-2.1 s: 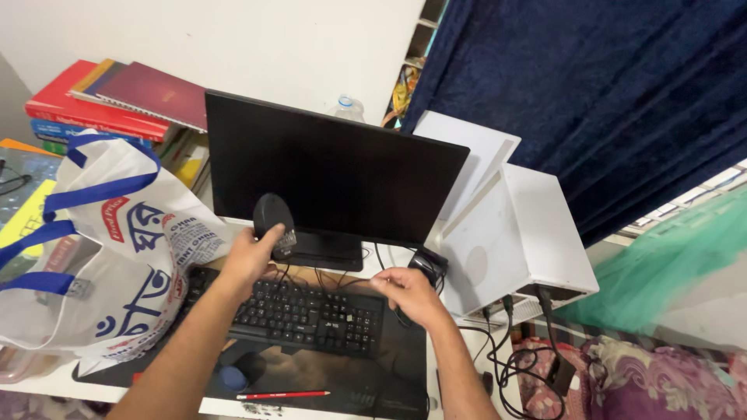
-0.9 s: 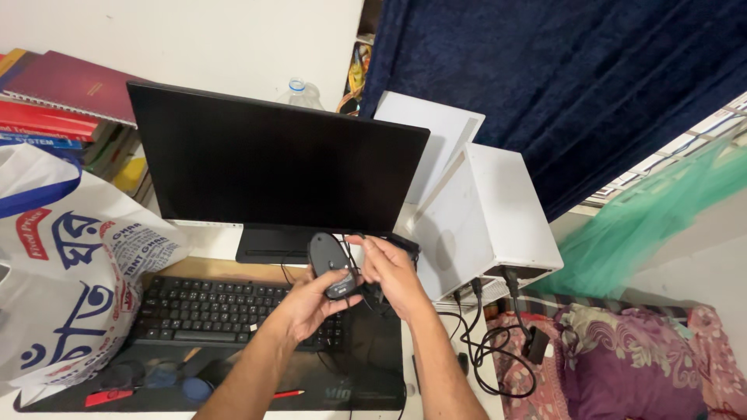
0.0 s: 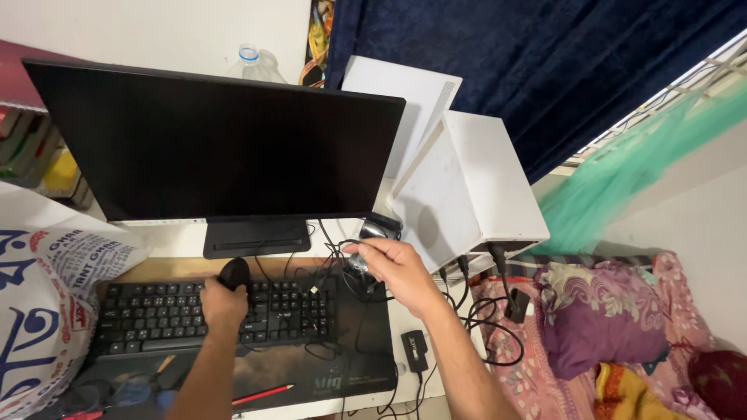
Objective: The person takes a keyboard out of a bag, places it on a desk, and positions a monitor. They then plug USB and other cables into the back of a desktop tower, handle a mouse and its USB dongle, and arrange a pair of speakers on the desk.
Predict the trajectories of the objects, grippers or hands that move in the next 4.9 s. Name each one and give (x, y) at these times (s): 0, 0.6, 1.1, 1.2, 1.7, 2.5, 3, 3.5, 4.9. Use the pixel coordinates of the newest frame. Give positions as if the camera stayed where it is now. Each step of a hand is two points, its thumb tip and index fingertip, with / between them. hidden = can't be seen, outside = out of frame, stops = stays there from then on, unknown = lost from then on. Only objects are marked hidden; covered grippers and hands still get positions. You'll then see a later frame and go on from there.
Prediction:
black wired USB mouse: (233, 275) (208, 297) (213, 293) (213, 293) (215, 295) (217, 294) (213, 295) (242, 259) outside
left hand: (246, 285)/(219, 279) (298, 274)/(291, 267) (173, 276)/(166, 280) (159, 278)/(149, 284) (194, 278)/(199, 279) (218, 289)/(178, 293) (224, 290)/(200, 294) (237, 246)/(228, 261) (305, 338)/(312, 333)
right hand: (362, 250)/(347, 249) (414, 217)/(399, 230) (437, 207)/(416, 216) (432, 205)/(410, 211) (377, 211)/(380, 210) (302, 278)/(313, 250) (297, 301)/(310, 276) (321, 303)/(329, 277) (712, 269)/(678, 247)

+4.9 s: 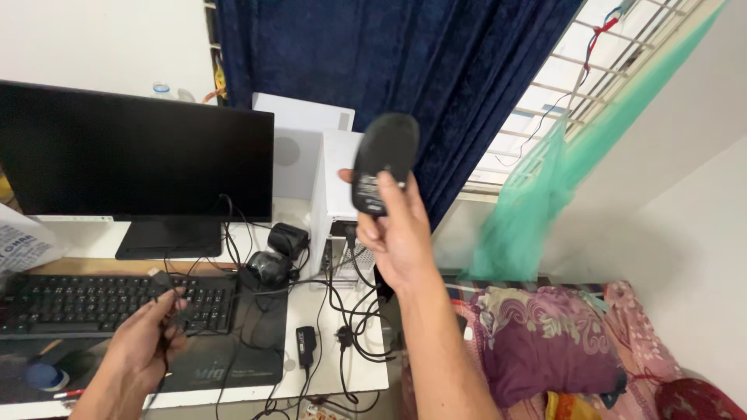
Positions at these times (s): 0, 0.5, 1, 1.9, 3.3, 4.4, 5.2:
black wired USB mouse: (384, 163) (273, 195) (246, 238) (240, 223) (124, 179) (252, 251) (196, 245)
left hand: (170, 294)/(181, 293) (210, 227)/(242, 235) (200, 211)/(248, 212) (204, 212)/(256, 234) (86, 108)/(113, 118) (271, 187)/(273, 211) (207, 173)/(212, 198)
right hand: (388, 174)/(375, 164) (300, 223)/(307, 169) (274, 275)/(290, 220) (282, 219)/(282, 214) (315, 228)/(304, 232) (282, 214)/(278, 192) (334, 213)/(316, 221)

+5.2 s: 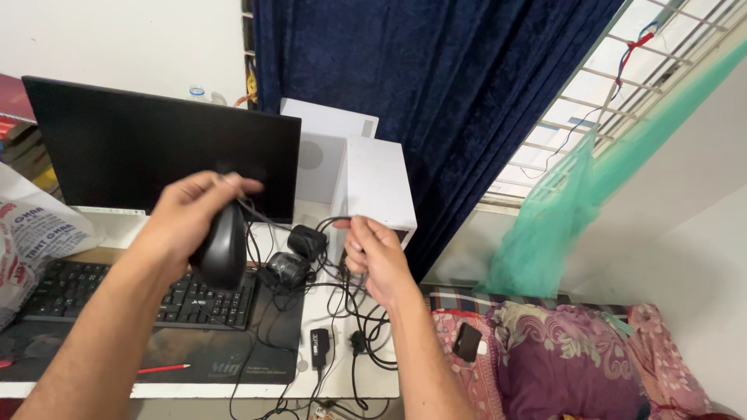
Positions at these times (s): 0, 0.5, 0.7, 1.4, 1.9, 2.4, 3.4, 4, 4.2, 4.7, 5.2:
black wired USB mouse: (222, 245) (263, 267) (258, 261) (205, 228) (126, 213) (150, 221) (116, 276) (103, 232) (116, 240) (185, 288) (188, 303)
left hand: (236, 176)/(239, 200) (292, 200)/(296, 221) (277, 188)/(284, 208) (185, 157)/(199, 178) (64, 156)/(84, 168) (105, 154)/(122, 166) (152, 188)/(161, 214) (79, 161)/(97, 179) (89, 178)/(107, 193) (169, 227)/(183, 241) (171, 232)/(185, 252)
right hand: (354, 220)/(335, 227) (326, 187)/(308, 199) (343, 221)/(320, 204) (408, 221)/(408, 237) (445, 225)/(430, 228) (391, 222)/(399, 206) (181, 222)/(182, 191) (306, 264)/(302, 263) (316, 267)/(323, 261) (202, 244)/(212, 209) (195, 213)/(193, 239)

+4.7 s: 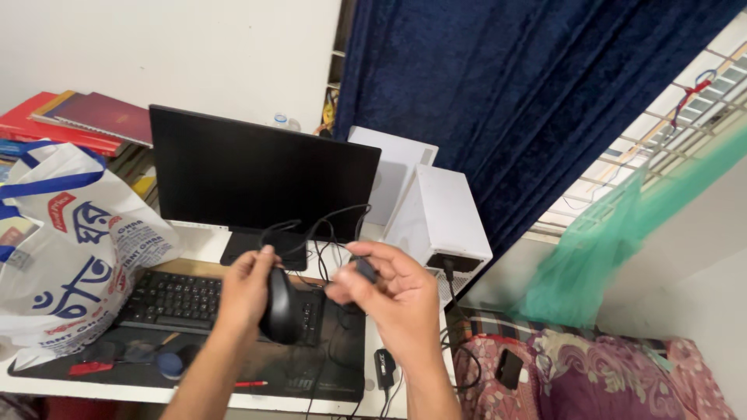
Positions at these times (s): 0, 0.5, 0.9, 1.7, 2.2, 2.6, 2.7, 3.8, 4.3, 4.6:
black wired USB mouse: (280, 307) (305, 324) (319, 330) (325, 328) (326, 330) (330, 328) (333, 325) (338, 320) stops
left hand: (269, 248)/(279, 261) (291, 256)/(301, 276) (309, 260)/(316, 284) (313, 259)/(323, 280) (315, 259)/(324, 282) (321, 257)/(329, 280) (324, 254)/(331, 277) (329, 249)/(336, 270) stops
right hand: (344, 274)/(347, 241) (375, 253)/(363, 274) (371, 246)/(369, 280) (387, 235)/(351, 222) (373, 250)/(387, 259) (375, 250)/(390, 262) (378, 248)/(391, 261) (391, 245)/(395, 268) (395, 253)/(394, 293) (389, 255)/(390, 290)

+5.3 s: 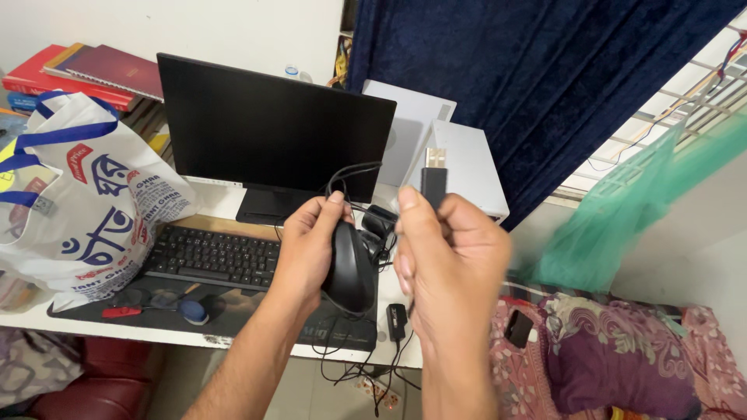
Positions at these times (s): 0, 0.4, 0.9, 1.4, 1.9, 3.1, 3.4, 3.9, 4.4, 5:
black wired USB mouse: (350, 268) (375, 249) (439, 297) (458, 329) (377, 344) (451, 343) (447, 335) (453, 339) (459, 345) (442, 336)
left hand: (337, 196)/(347, 220) (352, 177)/(361, 197) (424, 224)/(419, 246) (431, 247)/(431, 271) (397, 269)/(393, 291) (422, 286)/(426, 302) (417, 281)/(425, 298) (443, 297)/(446, 299) (446, 308)/(446, 304) (406, 294)/(407, 299)
right hand: (408, 195)/(404, 230) (439, 191)/(390, 206) (497, 269)/(455, 267) (527, 312)/(487, 294) (454, 331)/(426, 313) (463, 310)/(442, 301) (469, 310)/(451, 299) (464, 309)/(451, 295) (457, 322)/(448, 303) (447, 299)/(436, 290)

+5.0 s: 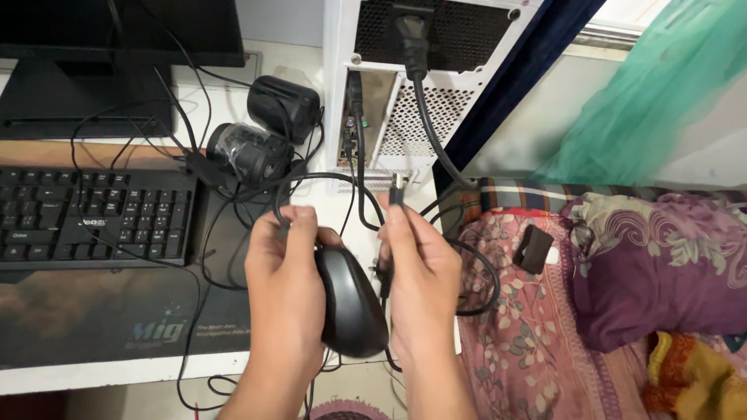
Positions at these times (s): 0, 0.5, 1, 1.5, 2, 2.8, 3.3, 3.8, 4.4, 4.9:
black wired USB mouse: (349, 303) (368, 271) (368, 245) (363, 238) (336, 239) (235, 318) (290, 286) stops
left hand: (305, 211)/(314, 223) (312, 190)/(324, 206) (355, 165)/(348, 170) (355, 172)/(356, 182) (257, 177)/(262, 181) (225, 250)/(204, 267) (251, 214)/(231, 204) (358, 117)/(365, 135) (364, 123)/(364, 136) (375, 151)/(369, 145)
right hand: (396, 213)/(379, 199) (395, 189)/(373, 184) (368, 167)/(359, 165) (370, 169)/(362, 172) (402, 175)/(401, 180) (388, 167)/(392, 170) (384, 164)/(391, 163) (387, 162)/(392, 156) (387, 163)/(394, 158) (397, 163)/(405, 165)

